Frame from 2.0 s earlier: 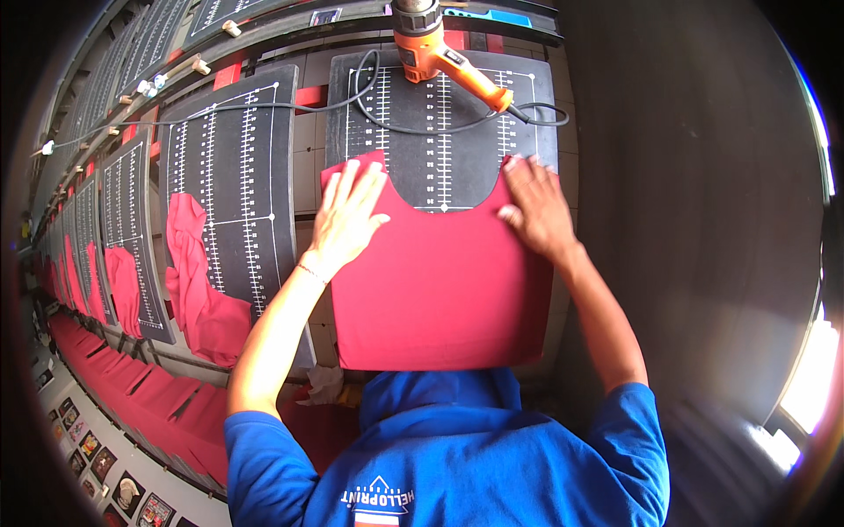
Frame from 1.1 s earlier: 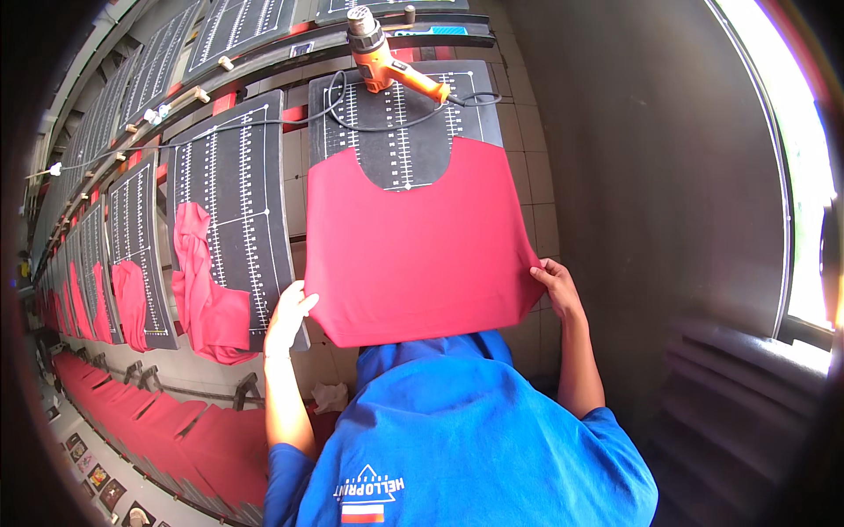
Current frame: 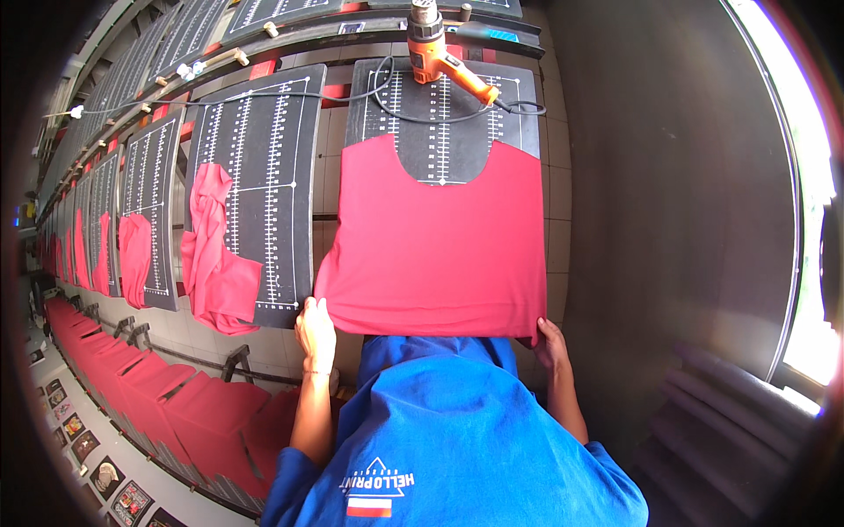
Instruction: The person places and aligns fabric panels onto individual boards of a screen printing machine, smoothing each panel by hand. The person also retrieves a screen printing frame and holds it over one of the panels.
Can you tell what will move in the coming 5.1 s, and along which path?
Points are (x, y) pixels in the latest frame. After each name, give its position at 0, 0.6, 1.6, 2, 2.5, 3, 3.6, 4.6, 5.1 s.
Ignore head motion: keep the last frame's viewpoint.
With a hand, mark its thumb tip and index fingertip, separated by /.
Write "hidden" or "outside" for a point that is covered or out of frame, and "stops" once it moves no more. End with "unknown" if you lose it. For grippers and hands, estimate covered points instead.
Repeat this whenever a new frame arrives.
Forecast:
red fabric panel: (438, 257) (442, 255) (432, 248) (430, 248) (428, 247) (434, 249) (436, 254) (445, 251) (419, 249)
left hand: (321, 299)/(316, 307) (338, 217)/(347, 217) (338, 153)/(340, 161) (343, 166)/(341, 180) (348, 157)/(342, 157) (340, 238)/(352, 247) (332, 281)/(350, 284) (485, 212)/(472, 175) (396, 306)/(406, 279)
right hand: (541, 318)/(527, 312) (520, 234)/(522, 229) (399, 136)/(405, 135) (400, 138)/(406, 136) (399, 135)/(405, 134) (458, 213)/(468, 174) (377, 190)/(375, 149) (469, 344)/(472, 308) (351, 284)/(362, 253)

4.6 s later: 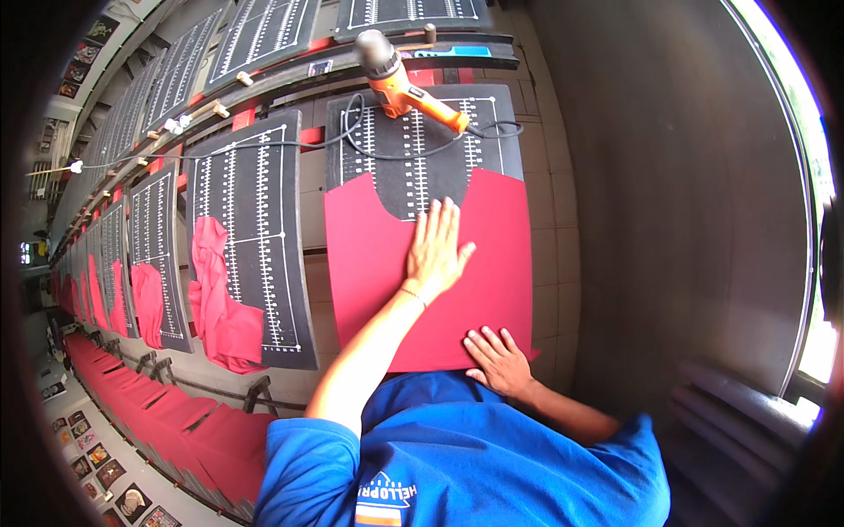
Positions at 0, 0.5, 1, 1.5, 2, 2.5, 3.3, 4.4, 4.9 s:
red fabric panel: (433, 287) (408, 288) stops
red fabric panel: (218, 300) (218, 300) (223, 302) (235, 298) (206, 338) (96, 258) (268, 287) (244, 304) (240, 296)
left hand: (471, 244)/(453, 206) (385, 348)/(394, 320) (202, 318)/(194, 308) (208, 324)/(224, 322) (149, 374)/(154, 350) (58, 269)/(56, 250) (220, 343)/(232, 336) (205, 239)/(198, 223) (206, 216)/(205, 216)
right hand: (467, 375)/(468, 339) (348, 323)/(354, 294) (271, 310)/(281, 308) (310, 245)/(321, 223) (276, 385)/(284, 371) (114, 227)/(123, 200) (350, 357)/(354, 355) (283, 228)/(279, 202) (280, 198)/(283, 195)

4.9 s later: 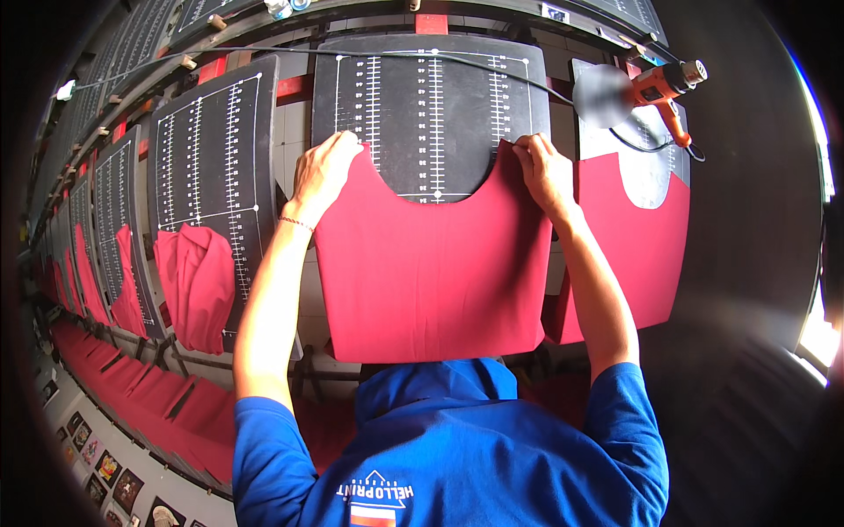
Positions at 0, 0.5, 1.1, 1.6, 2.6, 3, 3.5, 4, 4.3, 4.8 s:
red fabric panel: (433, 274) (430, 271) (435, 274) (438, 284) (433, 269) (432, 279) (443, 278) (433, 278) (404, 284) (404, 284)
red fabric panel: (195, 285) (195, 285) (195, 285) (195, 285) (195, 285) (195, 285) (195, 285) (195, 285) (195, 285) (216, 279)
left hand: (355, 148)/(351, 148) (386, 194)/(372, 161) (312, 274)/(325, 275) (297, 315)/(294, 314) (323, 321)/(350, 309) (335, 371)/(326, 364) (449, 274)/(426, 234) (504, 274)/(498, 234) (277, 296)/(269, 279) (218, 359)/(226, 362)
right hand: (517, 148)/(521, 146) (497, 181)/(509, 153) (541, 279)/(529, 278) (567, 304)/(569, 310) (386, 363)/(355, 335) (329, 349)/(310, 305) (500, 176)/(513, 130) (434, 355)/(435, 316) (320, 310)/(314, 281) (252, 265)/(253, 268)

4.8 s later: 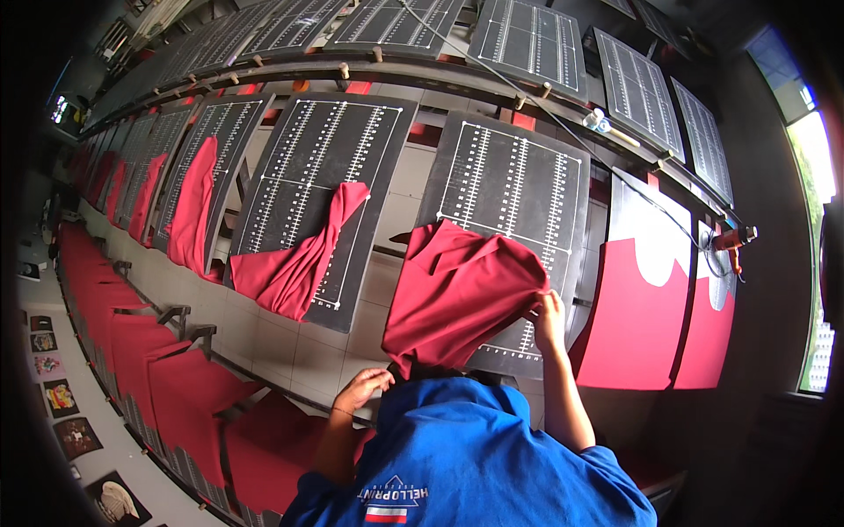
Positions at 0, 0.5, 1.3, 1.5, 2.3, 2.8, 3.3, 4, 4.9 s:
red fabric panel: (459, 292) (448, 306) (484, 383) (502, 361) (514, 284) (572, 284) (490, 268) (476, 288) (483, 285)
left hand: (387, 375)/(393, 381) (387, 348)/(387, 348) (365, 342)/(396, 338) (312, 303)/(362, 294) (386, 163)/(411, 169) (319, 226)/(321, 179) (371, 325)/(371, 322) (354, 355)/(354, 353) (394, 195)/(406, 203)
right hand: (540, 292)/(535, 294) (502, 350)/(498, 343) (604, 398)/(613, 325) (671, 388)/(670, 331) (673, 273)/(667, 262) (738, 343)/(742, 312) (563, 367)/(560, 368) (538, 404)/(541, 404) (618, 261)/(591, 259)

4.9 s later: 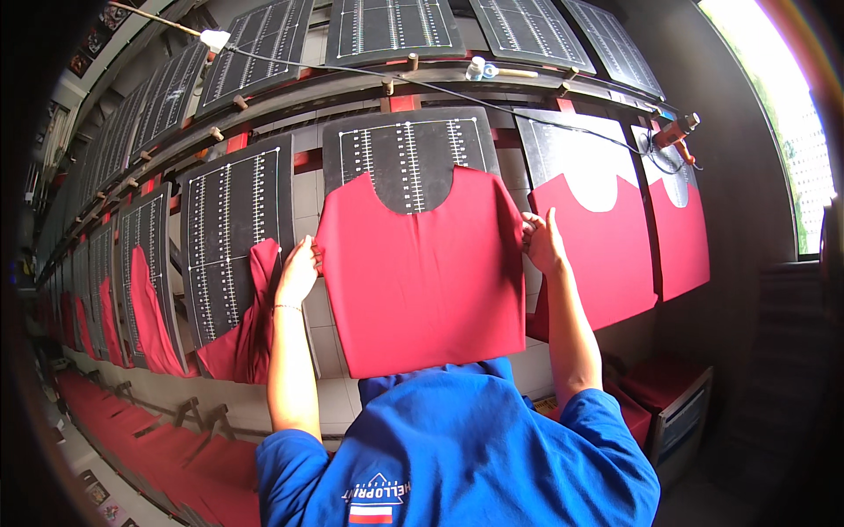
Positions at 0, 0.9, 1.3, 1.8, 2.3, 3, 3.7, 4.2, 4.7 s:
left hand: (306, 237)/(321, 238) (293, 245)/(312, 236) (339, 365)/(340, 371) (337, 324)/(327, 311) (361, 197)/(358, 196) (362, 190)/(355, 191) (334, 323)/(350, 321) (334, 322)/(349, 323) (305, 329)/(291, 321)
right hand: (553, 207)/(523, 215) (565, 216)/(539, 215) (539, 338)/(529, 339) (532, 328)/(537, 330) (475, 190)/(477, 187) (471, 182)/(474, 178) (532, 301)/(527, 308) (424, 253)/(435, 216) (325, 240)/(326, 198)

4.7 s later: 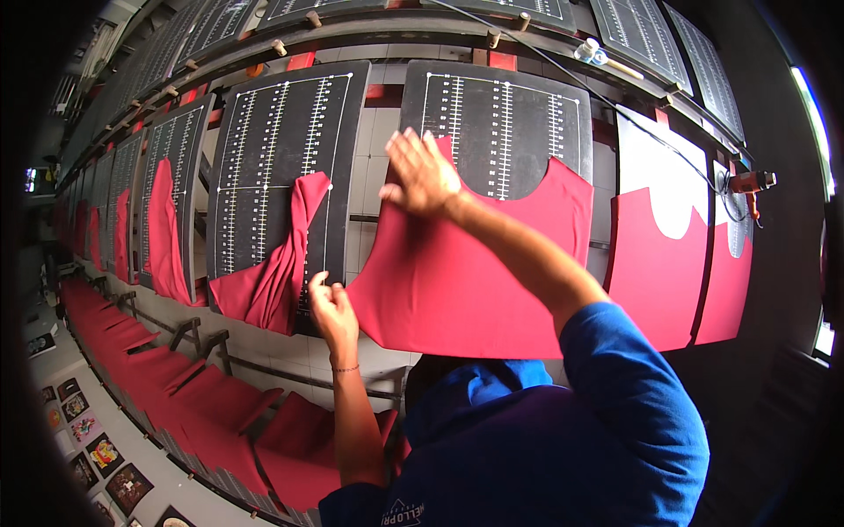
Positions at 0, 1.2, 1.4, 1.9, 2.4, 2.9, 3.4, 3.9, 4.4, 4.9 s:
red fabric panel: (475, 274) (537, 273) stops
screen printing frame with blue stencil: (672, 464) (672, 464) (672, 464) (657, 472) (672, 466) (653, 313) (479, 284) (488, 283) (486, 297) (523, 248)
left hand: (339, 285)/(325, 272) (545, 394)/(568, 384) (564, 391)/(564, 384) (561, 372)/(552, 365) (598, 367)/(594, 360) (490, 246)/(516, 274) (293, 347)/(304, 346) (317, 327)/(324, 342) (306, 329)/(322, 331) (303, 316)/(319, 322)
right hand: (383, 189)/(394, 142) (610, 418)/(605, 414) (630, 463)/(628, 456) (628, 476)/(625, 463) (631, 492)/(622, 484) (652, 410)/(637, 399) (597, 320)/(576, 326) (607, 313)/(588, 328) (613, 307)/(588, 315) (649, 335)/(626, 341)

